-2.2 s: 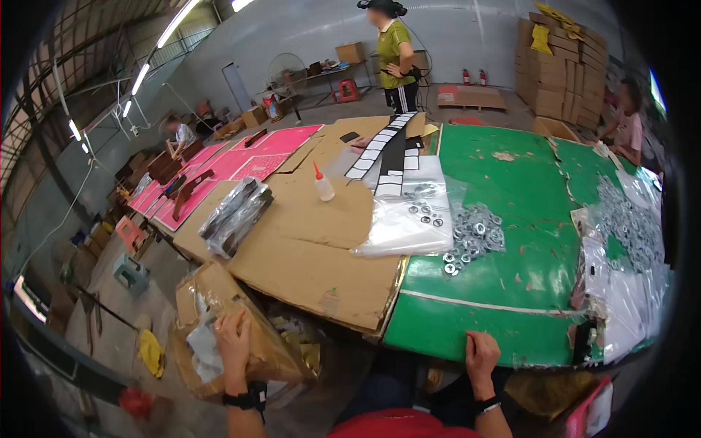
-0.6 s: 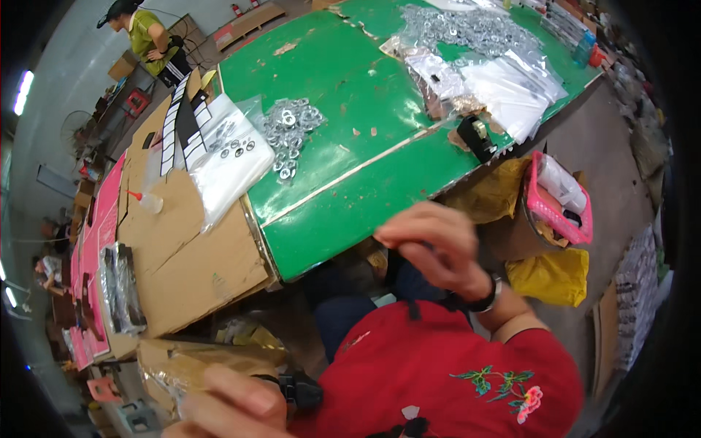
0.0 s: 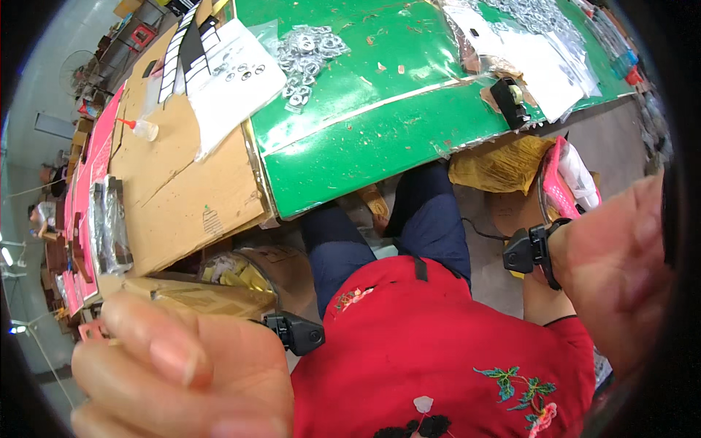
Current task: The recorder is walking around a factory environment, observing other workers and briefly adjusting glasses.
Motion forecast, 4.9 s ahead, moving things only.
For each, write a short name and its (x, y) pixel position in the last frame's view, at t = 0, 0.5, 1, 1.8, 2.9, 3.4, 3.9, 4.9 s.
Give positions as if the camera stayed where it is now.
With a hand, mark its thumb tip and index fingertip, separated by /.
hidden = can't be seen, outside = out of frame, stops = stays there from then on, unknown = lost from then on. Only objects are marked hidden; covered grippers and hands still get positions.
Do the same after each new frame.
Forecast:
dark red-framed eyeglasses: hidden (403, 194) (397, 201) (388, 201) (386, 203) (386, 202) (385, 207) (389, 201)
right hand: (615, 370)/(636, 343) (453, 181)/(463, 180) (441, 190)/(449, 187) (440, 188)/(448, 184) (428, 192)/(436, 188) (430, 190)/(436, 188) (428, 195)/(435, 193) (431, 190)/(439, 188)

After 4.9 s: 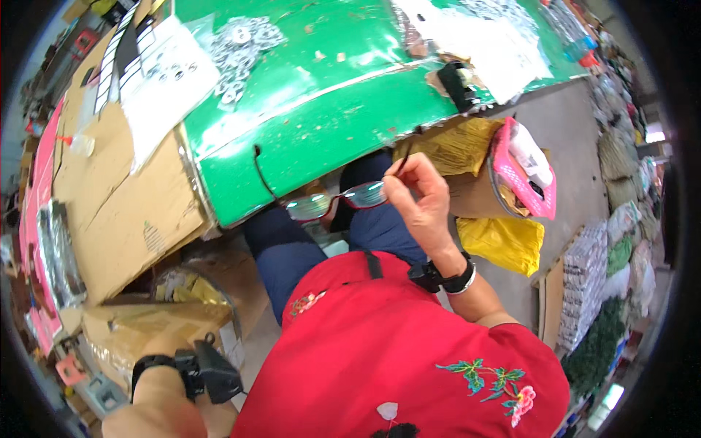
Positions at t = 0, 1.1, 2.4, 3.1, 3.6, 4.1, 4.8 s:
dark red-framed eyeglasses: (336, 197) (341, 194) (326, 200) (342, 192) (347, 189) (349, 177) (284, 260)
right hand: (381, 181)/(389, 178) (384, 178)/(392, 178) (370, 185)/(377, 184) (383, 177)/(389, 176) (389, 178)/(397, 181) (383, 163)/(389, 166) (380, 206)/(406, 175)

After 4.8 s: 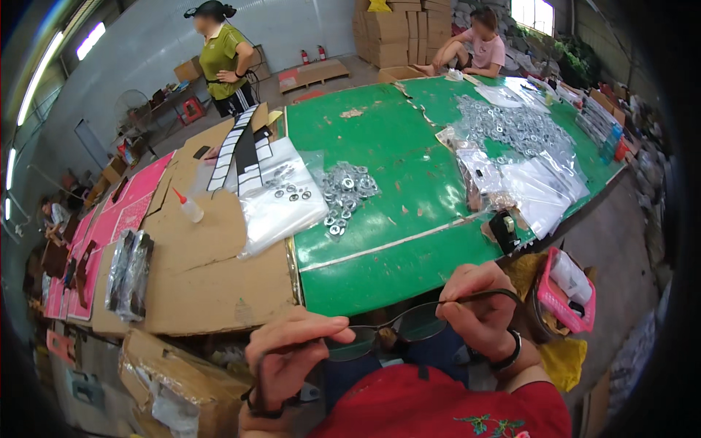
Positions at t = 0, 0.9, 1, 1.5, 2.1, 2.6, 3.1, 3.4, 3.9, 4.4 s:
dark red-framed eyeglasses: (386, 326) (373, 396) (374, 396) (506, 402) (430, 397) hidden hidden hidden hidden hidden
left hand: (334, 348)/(335, 312) outside outside unknown
right hand: (437, 308)/(451, 292) (457, 378)/(465, 374) (460, 379)/(468, 374) (531, 398)/(544, 397) (505, 390)/(534, 351) (541, 396)/(552, 402) (604, 380)/(596, 393) (484, 277)/(482, 271) (372, 286)/(371, 284) (376, 283)/(374, 283)

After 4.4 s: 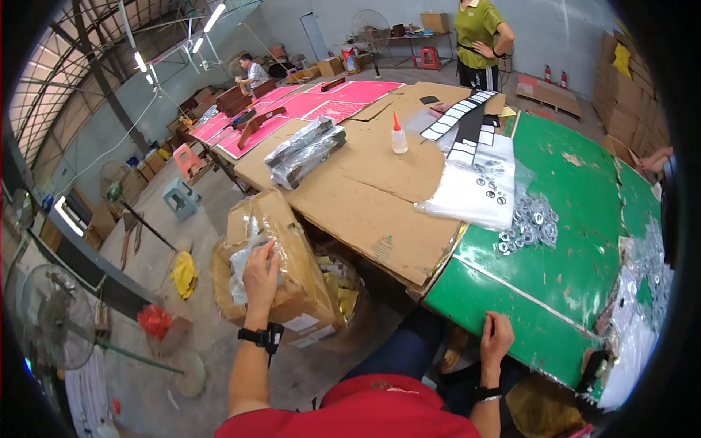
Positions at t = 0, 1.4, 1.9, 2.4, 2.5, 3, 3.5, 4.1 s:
right hand: (490, 317)/(490, 315) (474, 304)/(475, 302) (469, 304)/(471, 304) (472, 303)/(474, 305) (479, 300)/(482, 300) (479, 300)/(481, 298) stops

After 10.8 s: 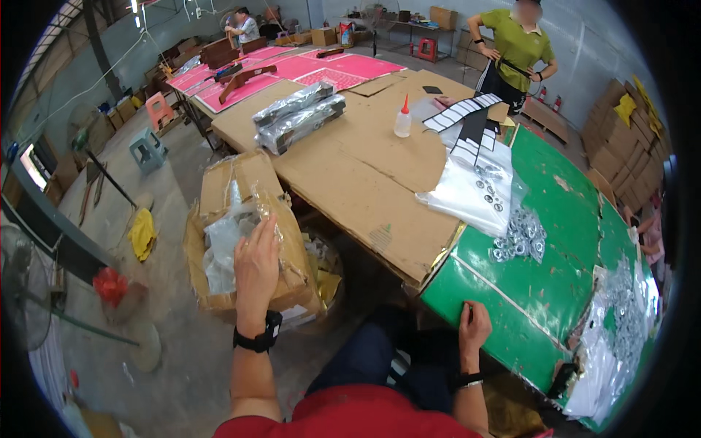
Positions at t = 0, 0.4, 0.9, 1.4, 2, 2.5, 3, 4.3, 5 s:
left hand: (276, 241)/(272, 217) (278, 240)/(273, 218) (278, 240)/(274, 218) (259, 235)/(258, 214) (241, 238)/(237, 218) (238, 237)/(236, 220) (243, 235)/(242, 220) (249, 235)/(247, 221) (246, 243)/(244, 229)
right hand: (468, 306)/(468, 305) (468, 305)/(469, 304) (468, 305)/(469, 304) (460, 307)/(462, 305) (446, 302)/(449, 303) (443, 302)/(446, 302) (445, 303)/(448, 303) stops

